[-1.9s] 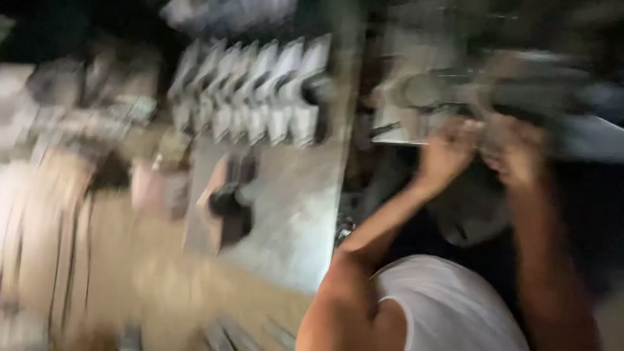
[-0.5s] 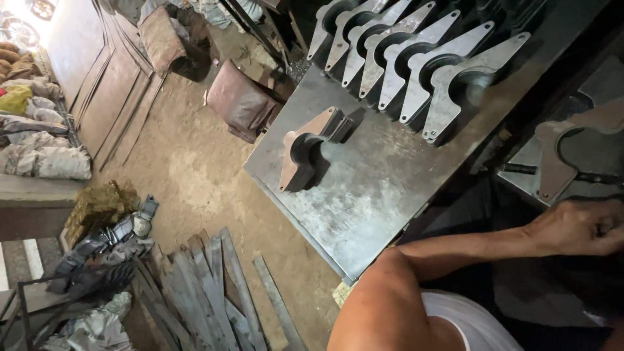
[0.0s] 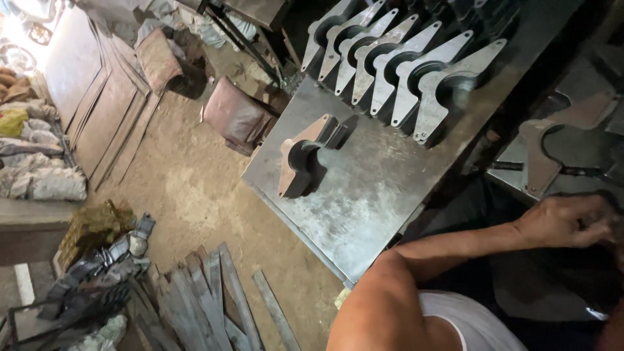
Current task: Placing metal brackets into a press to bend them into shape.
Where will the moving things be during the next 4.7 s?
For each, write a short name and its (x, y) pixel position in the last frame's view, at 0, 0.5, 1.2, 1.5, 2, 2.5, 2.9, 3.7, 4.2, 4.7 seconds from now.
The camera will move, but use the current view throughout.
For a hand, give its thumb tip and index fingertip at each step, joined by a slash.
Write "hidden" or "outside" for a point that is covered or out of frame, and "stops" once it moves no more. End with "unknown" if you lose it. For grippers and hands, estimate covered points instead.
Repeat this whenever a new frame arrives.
metal bracket: (534, 135) (534, 135) (534, 135) (534, 135) (534, 135) (534, 135) (534, 135) (534, 135) (534, 135) (484, 96)
left hand: (612, 230)/(604, 221) (518, 193)/(518, 169) outside outside (596, 181)/(588, 178) (578, 177)/(563, 176) (614, 187)/outside (599, 148)/(601, 144) (598, 149)/(604, 140) (464, 91)/(452, 100)
right hand: (617, 187)/(592, 184) outside outside (561, 175)/(579, 145) (612, 190)/(614, 181) (592, 188)/(604, 175) outside outside outside outside

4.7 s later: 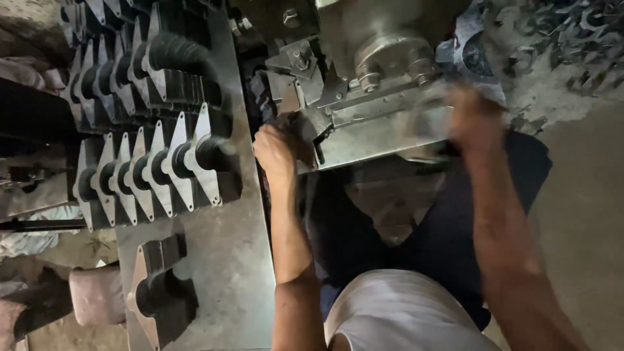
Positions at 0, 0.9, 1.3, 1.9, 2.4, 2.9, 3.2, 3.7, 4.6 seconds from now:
metal bracket: (291, 122) (361, 152) (353, 131) (359, 112) (361, 123) (407, 79) (428, 81) (387, 82) (390, 101)
left hand: (278, 126)/(278, 136) (361, 151)/(358, 156) (355, 147)/(355, 147) (368, 147)/(352, 132) (350, 124)/(346, 119) (385, 141)/(382, 144) (392, 144)/(391, 134) (366, 112)/(356, 100) (356, 121)/(349, 115)
right hand: (449, 103)/(456, 106) (391, 171)/(387, 183) (385, 146)/(392, 161) (428, 117)/(394, 139) (405, 127)/(391, 122) (393, 138)/(389, 129) (404, 132)/(422, 97) (404, 123)/(421, 96) (419, 106)/(425, 95)

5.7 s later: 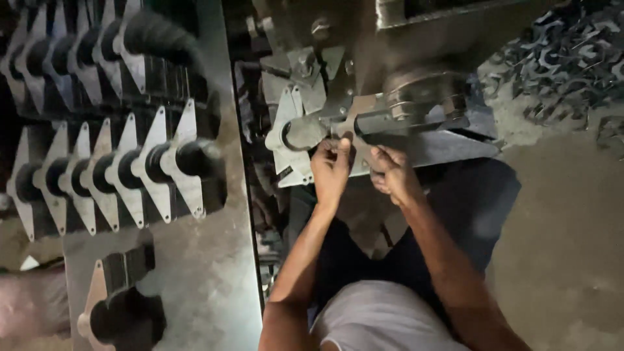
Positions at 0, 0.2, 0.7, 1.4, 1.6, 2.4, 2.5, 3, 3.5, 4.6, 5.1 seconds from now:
metal bracket: (346, 127) (346, 129) (374, 122) (402, 80) (408, 83) (386, 87) (384, 89) (393, 97) (378, 98) hidden hidden
metal bracket: (276, 137) (276, 137) (276, 137) (276, 137) (276, 137) (276, 137) (276, 137) (276, 137) (280, 116) (341, 117) (340, 204)
left hand: (346, 139)/(346, 150) (350, 153)/(347, 158) (355, 130)/(353, 113) (371, 145)/(372, 143) (378, 141)/(377, 137) (370, 124)/(349, 96) (367, 132)/(351, 113) (355, 118)/(351, 117) (272, 120)/(253, 127) (337, 155)/(339, 166) (328, 179)/(339, 180)
right hand: (375, 147)/(368, 153) (377, 141)/(371, 152) (402, 121)/(391, 111) (383, 137)/(380, 129) (385, 136)/(382, 124) (405, 128)/(419, 104) (412, 123)/(415, 103) (429, 107)/(431, 100) (401, 104)/(412, 100) (370, 145)/(365, 161) (375, 217)/(369, 227)

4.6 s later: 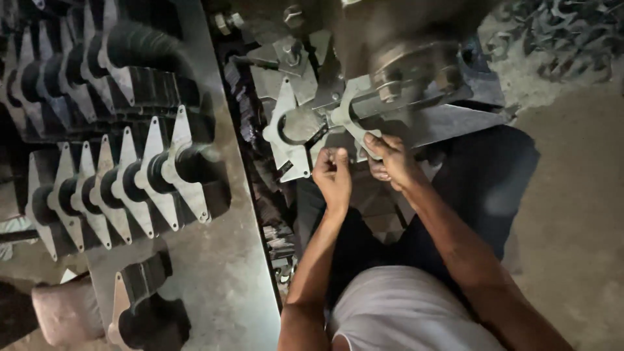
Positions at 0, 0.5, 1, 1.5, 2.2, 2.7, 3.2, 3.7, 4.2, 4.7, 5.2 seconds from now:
metal bracket: (342, 115) (346, 201) (355, 147) (335, 119) (333, 114) (356, 96) (386, 91) (396, 78) (412, 76) (364, 81) (373, 93)
left hand: (341, 153)/(343, 164) (332, 177)/(344, 177) (330, 147)/(332, 145) (334, 149)/(337, 148) (340, 153)/(332, 146) (327, 101)/(325, 98) (359, 117)/(362, 104) (374, 137)/(371, 137) (387, 124)/(399, 106) (352, 122)/(335, 102) (345, 114)/(337, 112)
right hand: (372, 141)/(369, 157) (381, 212)/(375, 222) (386, 162)/(379, 170) (365, 130)/(362, 143) (370, 115)/(357, 127) (409, 98)/(385, 84) (382, 141)/(368, 128) (391, 140)/(380, 129) (410, 110)/(423, 91) (393, 112)/(394, 89) (401, 94)/(405, 90)

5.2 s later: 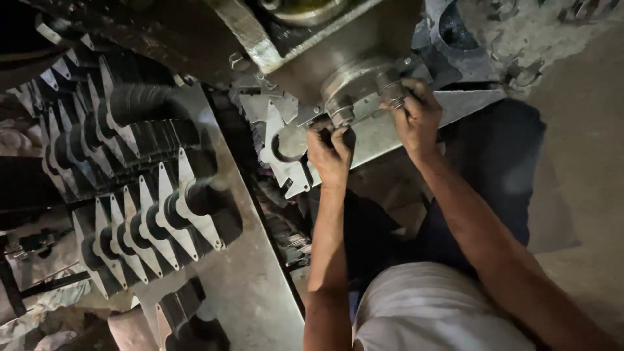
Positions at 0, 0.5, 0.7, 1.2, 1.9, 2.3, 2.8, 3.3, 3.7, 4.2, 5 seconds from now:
metal bracket: (359, 105) (365, 98) (389, 122) hidden hidden hidden hidden hidden hidden hidden hidden
metal bracket: (268, 153) (280, 132) (279, 132) (333, 151) (323, 137) (355, 122) (387, 121) (380, 99) (368, 93) (356, 103) (377, 104)
metal bracket: hidden hidden hidden (269, 153) (269, 153) (269, 153) (269, 153) (269, 153) (269, 153) (269, 153) (288, 128)
left hand: (337, 128)/(330, 128) (279, 135)/(259, 141) (269, 139)/(267, 149) (331, 160)/(332, 166) (335, 155)/(333, 161) (341, 135)/(334, 121) (356, 136)/(355, 131) (364, 145)/(364, 144) (385, 112)/(388, 93) (349, 140)/(334, 131) (296, 136)/(273, 133)
right hand: (389, 100)/(392, 95) (394, 105)/(404, 104) (435, 88)/(430, 89) (368, 176)/(354, 192) (354, 143)/(356, 159) (378, 119)/(368, 125) (380, 144)/(374, 147) (371, 143)/(372, 130) (399, 115)/(404, 99) (388, 120)/(387, 104) (402, 100)/(413, 95)

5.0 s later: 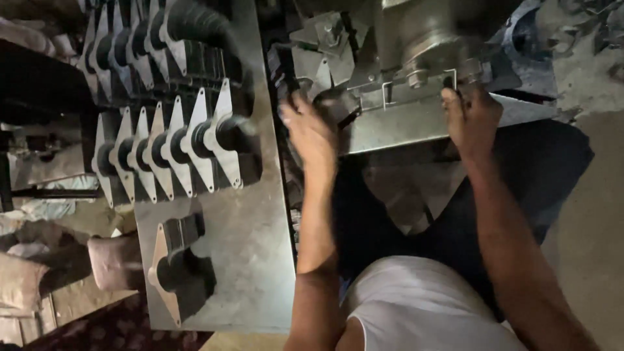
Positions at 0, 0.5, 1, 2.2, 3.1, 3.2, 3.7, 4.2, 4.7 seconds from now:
metal bracket: (417, 88) (497, 80) hidden hidden hidden hidden hidden hidden hidden
metal bracket: (317, 98) (329, 135) (364, 111) (412, 88) (413, 69) (408, 70) (387, 85) (393, 89) (516, 47)
left hand: (327, 106)/(304, 97) (321, 122)/(314, 136) (357, 117)/(358, 132) (375, 131)/(377, 126) (403, 95)/(417, 69) (400, 94)/(403, 77) (360, 111)/(359, 109) (353, 113)/(347, 107) (284, 112)/(281, 124)
right hand: (444, 89)/(456, 86) (529, 71)/(500, 86) (389, 132)/(384, 148) (407, 124)/(401, 116) (417, 109)/(431, 91) (416, 109)/(433, 86) (425, 92)/(431, 87) (426, 94)/(438, 80) (488, 66)/(481, 64)

